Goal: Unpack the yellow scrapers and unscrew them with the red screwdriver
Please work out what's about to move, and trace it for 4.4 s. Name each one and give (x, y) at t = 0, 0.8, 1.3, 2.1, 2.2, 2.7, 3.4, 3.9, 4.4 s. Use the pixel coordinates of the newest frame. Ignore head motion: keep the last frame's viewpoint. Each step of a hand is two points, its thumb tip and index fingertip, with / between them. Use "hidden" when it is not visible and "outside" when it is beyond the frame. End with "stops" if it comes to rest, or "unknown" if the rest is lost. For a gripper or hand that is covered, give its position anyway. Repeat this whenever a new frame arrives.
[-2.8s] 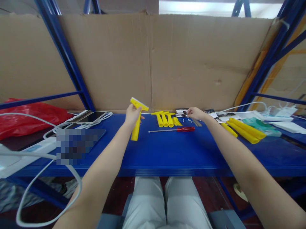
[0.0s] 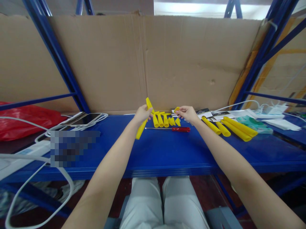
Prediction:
yellow T-shaped scraper: (144, 121) (138, 123) (141, 122) (144, 119) stops
red-handled screwdriver: (171, 129) (171, 129) (171, 129) (171, 129) (171, 129) (172, 129) (180, 134) stops
small yellow clamp plate: (177, 109) (177, 121) stops
left hand: (152, 110)/(153, 110) (145, 115)/(147, 115) unknown
right hand: (174, 111)/(175, 112) (180, 120)/(175, 119) (179, 120)/(175, 120) (182, 116)/(178, 116) (179, 115)/(177, 117) (177, 132)/(175, 131) (185, 131)/(184, 129) (191, 121)/(189, 124) (189, 124)/(184, 125)

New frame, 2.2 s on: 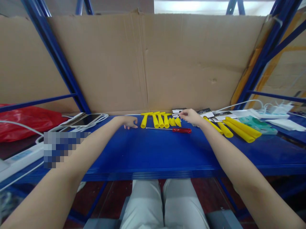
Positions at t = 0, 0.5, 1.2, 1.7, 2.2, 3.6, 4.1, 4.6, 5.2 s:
red-handled screwdriver: (172, 130) (172, 129) (181, 135) stops
left hand: (137, 127)/(136, 124) (137, 126)/(137, 127) (171, 108)/(170, 111) (184, 122)/(182, 121) (174, 125)/(178, 125) (180, 125)/(180, 125) (181, 123)/(180, 124) (182, 124)/(182, 124) (178, 121)/(179, 122)
right hand: (180, 116)/(178, 118) (177, 132)/(175, 131) (186, 132)/(185, 130) (192, 122)/(190, 124) (190, 124)/(185, 125) (195, 123)/(189, 124) (195, 122)/(189, 123) (195, 123)/(190, 124) (210, 125)/(211, 123)

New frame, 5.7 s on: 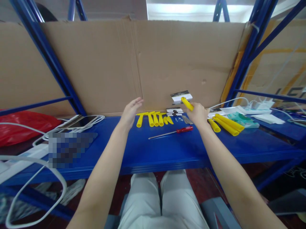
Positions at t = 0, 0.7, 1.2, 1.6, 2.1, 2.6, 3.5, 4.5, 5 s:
yellow T-shaped scraper: (188, 104) (158, 107) (159, 113) (161, 117) (160, 115) (160, 114) (144, 113) (140, 118) (141, 118)
black and white cardboard sleeve: (181, 97) (151, 100) (157, 105) (157, 106) (156, 108) (158, 108) (169, 109) (172, 109) (174, 108)
left hand: (142, 103)/(143, 97) (150, 102)/(150, 101) (157, 108)/(159, 107) (155, 108)/(158, 108) (151, 104)/(154, 105) (148, 105)/(153, 104) (147, 109)/(144, 106) (141, 114)/(139, 112) (143, 114)/(142, 112)
right hand: (189, 108)/(189, 106) (160, 111)/(159, 107) (159, 114)/(164, 105) (161, 110)/(165, 105) (166, 108)/(166, 111) (167, 105)/(169, 111) (179, 106)/(177, 109) unknown

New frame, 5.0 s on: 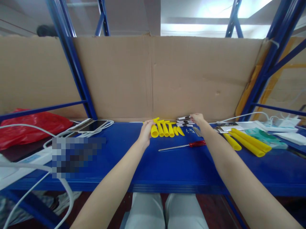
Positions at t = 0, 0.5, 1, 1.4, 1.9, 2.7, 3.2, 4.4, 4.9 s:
yellow T-shaped scraper: (155, 128) (155, 129) (153, 130) (153, 130) (139, 134) (141, 138) (142, 139) (145, 140) (145, 140)
red-handled screwdriver: (187, 145) (187, 145) (187, 145) (187, 145) (187, 145) (187, 144) (184, 131) stops
left hand: (155, 123)/(153, 121) (156, 124)/(154, 121) (156, 125)/(150, 117) (157, 123)/(156, 116) (149, 125)/(151, 124) (150, 132)/(151, 130) (151, 133)/(154, 131) (153, 132)/(155, 130) (154, 133)/(155, 131)
right hand: (189, 114)/(189, 114) (188, 117)/(190, 114) (189, 119)/(188, 116) (190, 126)/(187, 125) (185, 135)/(187, 137) (193, 148)/(193, 145) (191, 135)/(191, 133) stops

